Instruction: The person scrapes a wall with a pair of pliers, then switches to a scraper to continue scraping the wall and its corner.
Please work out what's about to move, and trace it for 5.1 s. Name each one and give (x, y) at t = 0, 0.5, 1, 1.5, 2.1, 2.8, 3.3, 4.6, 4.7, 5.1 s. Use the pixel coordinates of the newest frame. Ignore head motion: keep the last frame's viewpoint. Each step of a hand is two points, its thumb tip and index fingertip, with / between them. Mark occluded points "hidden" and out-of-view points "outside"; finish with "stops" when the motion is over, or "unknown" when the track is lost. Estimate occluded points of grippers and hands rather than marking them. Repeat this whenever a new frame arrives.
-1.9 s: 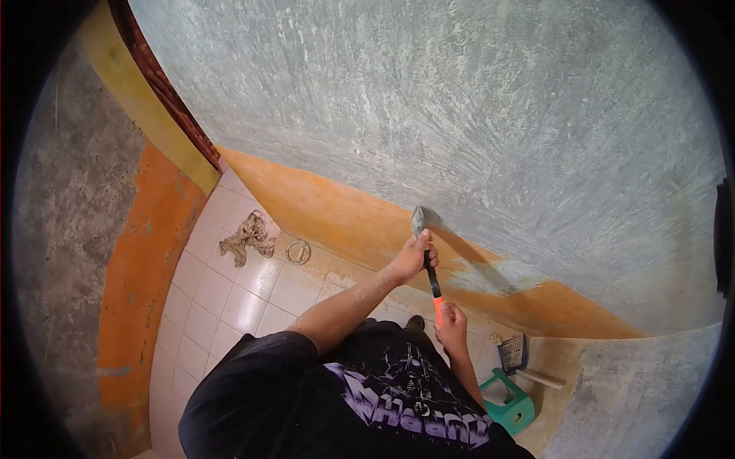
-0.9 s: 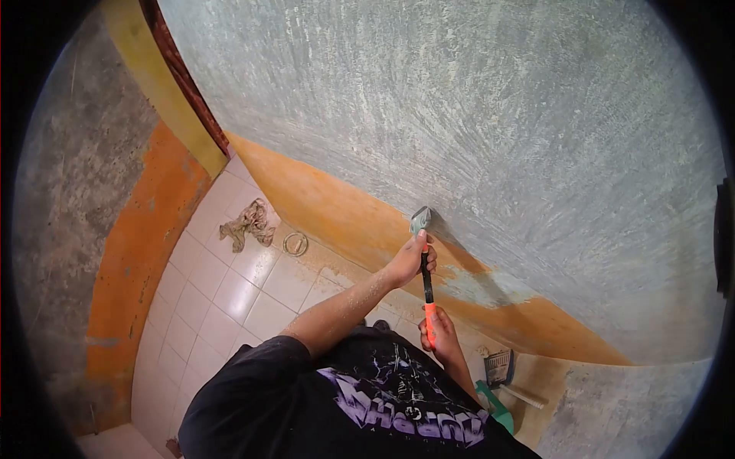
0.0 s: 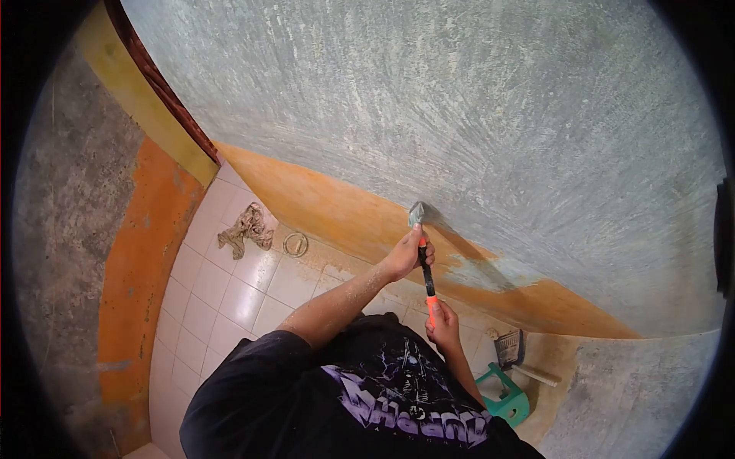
long-handled metal scraper with black and orange grip: (426, 266) (422, 264) (423, 262) (410, 257) (400, 255) (396, 254) (420, 264) (423, 264) (416, 261) (412, 259)
left hand: (417, 224)/(425, 243) (414, 222)/(421, 242) (412, 220)/(422, 240) (398, 215)/(408, 235) (390, 212)/(400, 231) (386, 210)/(395, 230) (413, 222)/(419, 242) (406, 219)/(417, 238) (402, 216)/(413, 235) (397, 214)/(409, 232)
right hand: (434, 303)/(426, 303) (432, 303)/(425, 301) (435, 299)/(428, 298) (423, 296)/(417, 295) (412, 293)/(405, 291) (406, 291)/(400, 292) (433, 302)/(424, 304) (435, 299)/(428, 302) (428, 297)/(421, 299) (425, 296)/(418, 300)

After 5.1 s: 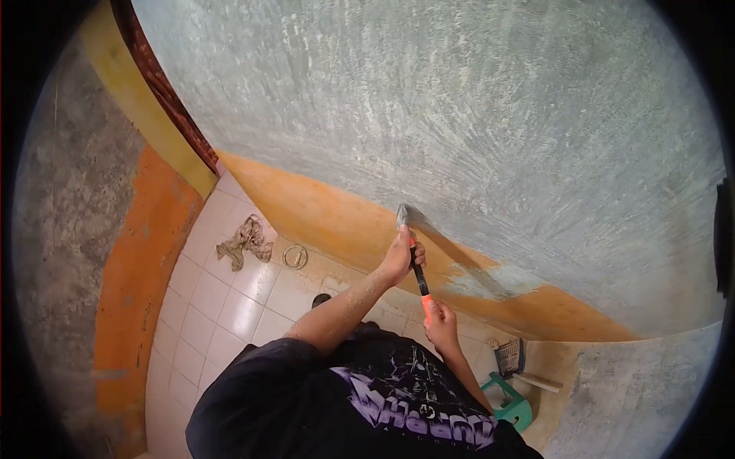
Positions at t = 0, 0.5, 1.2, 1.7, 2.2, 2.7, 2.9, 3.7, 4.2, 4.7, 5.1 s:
long-handled metal scraper with black and orange grip: (417, 267) (411, 263) (414, 267) (430, 273) (424, 273) (409, 264) (406, 263) (414, 269) (401, 262) (401, 263) (409, 265)
left hand: (402, 224)/(414, 241) (397, 222)/(409, 240) (402, 228)/(411, 244) (424, 236)/(428, 251) (420, 233)/(424, 249) (403, 224)/(406, 240) (400, 224)/(405, 239) (407, 229)/(413, 244) (397, 222)/(401, 239) (396, 222)/(400, 239) (405, 224)/(408, 241)
right hand: (431, 304)/(423, 308) (426, 299)/(418, 304) (428, 302)/(421, 307) (440, 308)/(434, 311) (435, 307)/(428, 311) (420, 298)/(416, 304) (417, 298)/(412, 303) (426, 303)/(418, 310) (411, 299)/(406, 306) (411, 297)/(403, 304) (419, 300)/(413, 307)

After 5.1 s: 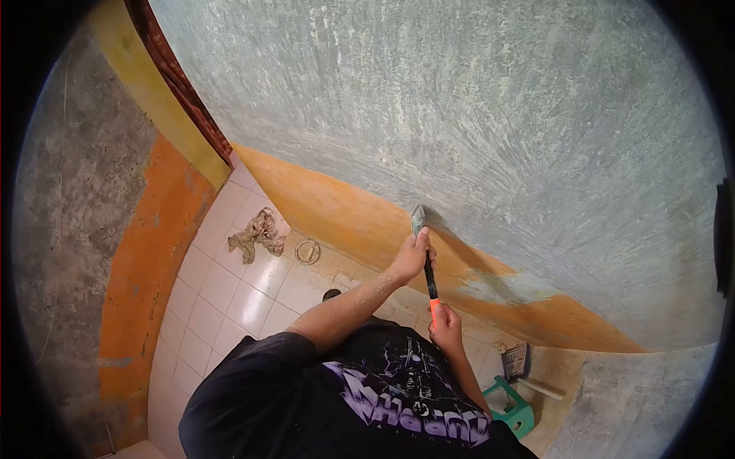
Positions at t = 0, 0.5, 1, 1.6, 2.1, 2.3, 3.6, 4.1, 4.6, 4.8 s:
long-handled metal scraper with black and orange grip: (428, 270) (422, 265) (425, 266) (400, 250) (423, 269) (424, 267) (424, 265) (409, 257) (396, 247) (415, 263)
left hand: (427, 228)/(428, 245) (417, 223)/(421, 240) (420, 224)/(422, 241) (388, 207)/(395, 222) (420, 231)/(424, 246) (420, 229)/(424, 243) (416, 225)/(419, 240) (404, 219)/(408, 234) (387, 208)/(394, 221) (411, 224)/(415, 235)
right hand: (437, 305)/(429, 312) (435, 300)/(427, 307) (437, 301)/(430, 310) (416, 283)/(413, 292) (433, 305)/(427, 311) (434, 303)/(427, 309) (431, 300)/(427, 309) (423, 294)/(418, 303) (411, 283)/(409, 292) (426, 299)/(422, 308)

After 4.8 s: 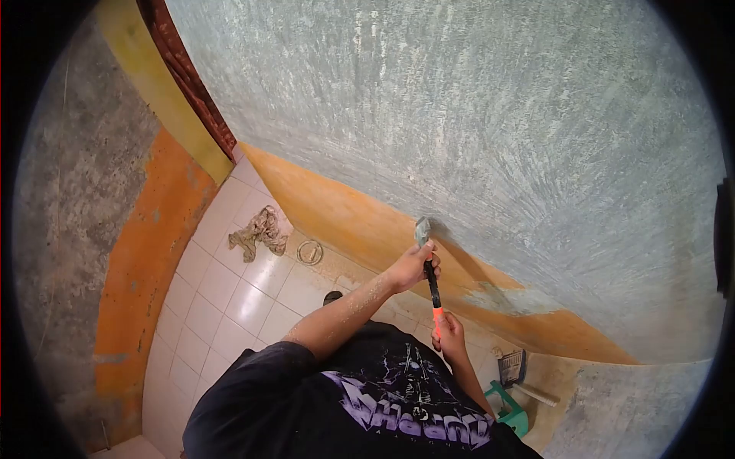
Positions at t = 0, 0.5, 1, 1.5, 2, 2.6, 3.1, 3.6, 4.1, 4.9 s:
long-handled metal scraper with black and orange grip: (432, 279) (428, 276) (407, 259) (433, 280) (423, 274) (421, 272) (429, 277) (424, 277) stops
left hand: (431, 241)/(434, 252) (429, 236)/(430, 247) (400, 218)/(402, 233) (432, 239)/(432, 253) (423, 232)/(421, 248) (423, 233)/(423, 247) (418, 240)/(431, 248) (416, 237)/(425, 250) stops
right hand: (440, 314)/(435, 322) (438, 312)/(433, 322) (421, 297)/(419, 306) (439, 315)/(434, 323) (432, 310)/(427, 318) (430, 307)/(426, 316) (440, 314)/(435, 320) (425, 315)/(421, 320) stops

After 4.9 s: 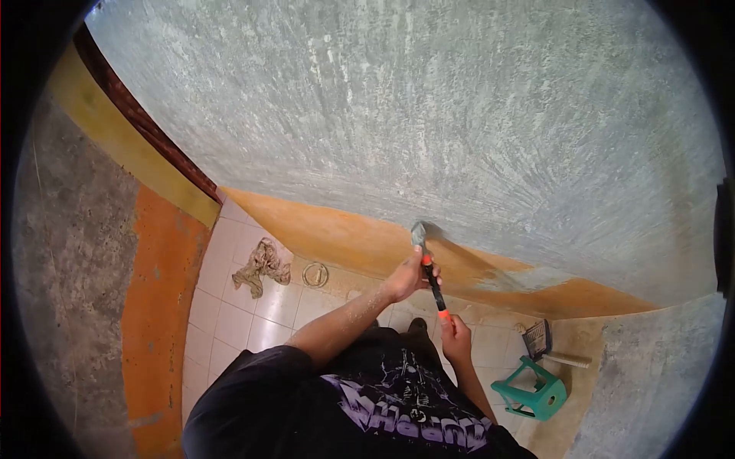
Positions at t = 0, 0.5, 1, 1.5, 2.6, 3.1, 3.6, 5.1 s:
long-handled metal scraper with black and orange grip: (433, 282) (415, 272) (415, 275) (406, 273) (430, 279) (430, 276) (430, 277) (362, 250)
left hand: (415, 244)/(431, 261) (391, 236)/(410, 251) (392, 238)/(412, 255) (383, 236)/(401, 253) (410, 243)/(427, 249) (411, 243)/(423, 255) (414, 244)/(424, 255) (345, 222)/(356, 233)
right hand: (443, 318)/(442, 324) (431, 309)/(434, 316) (429, 311)/(432, 318) (421, 310)/(423, 314) (448, 309)/(441, 314) (447, 306)/(442, 315) (448, 309)/(441, 318) (386, 283)/(385, 293)

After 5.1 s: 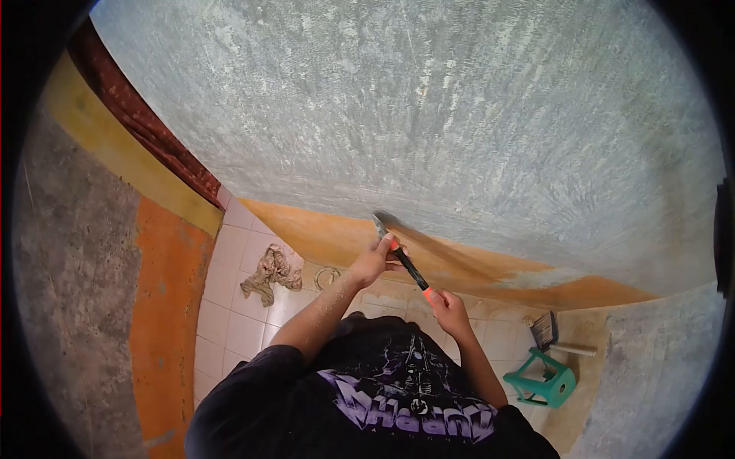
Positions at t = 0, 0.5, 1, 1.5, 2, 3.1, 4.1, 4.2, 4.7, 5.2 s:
long-handled metal scraper with black and orange grip: (408, 263) (392, 277) (377, 290) (307, 261) (268, 253) (229, 243) (244, 244) (249, 246) (286, 257) (314, 254)
left hand: (391, 236)/(401, 245) (381, 245)/(389, 256) (362, 262)/(372, 271) (292, 226)/(308, 233) (256, 220)/(273, 226) (240, 214)/(249, 227) (247, 217)/(254, 230) (249, 219)/(257, 231) (281, 234)/(287, 243) (306, 231)/(313, 241)
right hand: (434, 294)/(431, 303) (403, 315)/(405, 316) (394, 325)/(395, 326) (319, 301)/(319, 304) (274, 292)/(278, 293) (218, 266)/(215, 265) (237, 270)/(231, 279) (244, 276)/(242, 287) (290, 291)/(297, 298) (322, 294)/(332, 291)

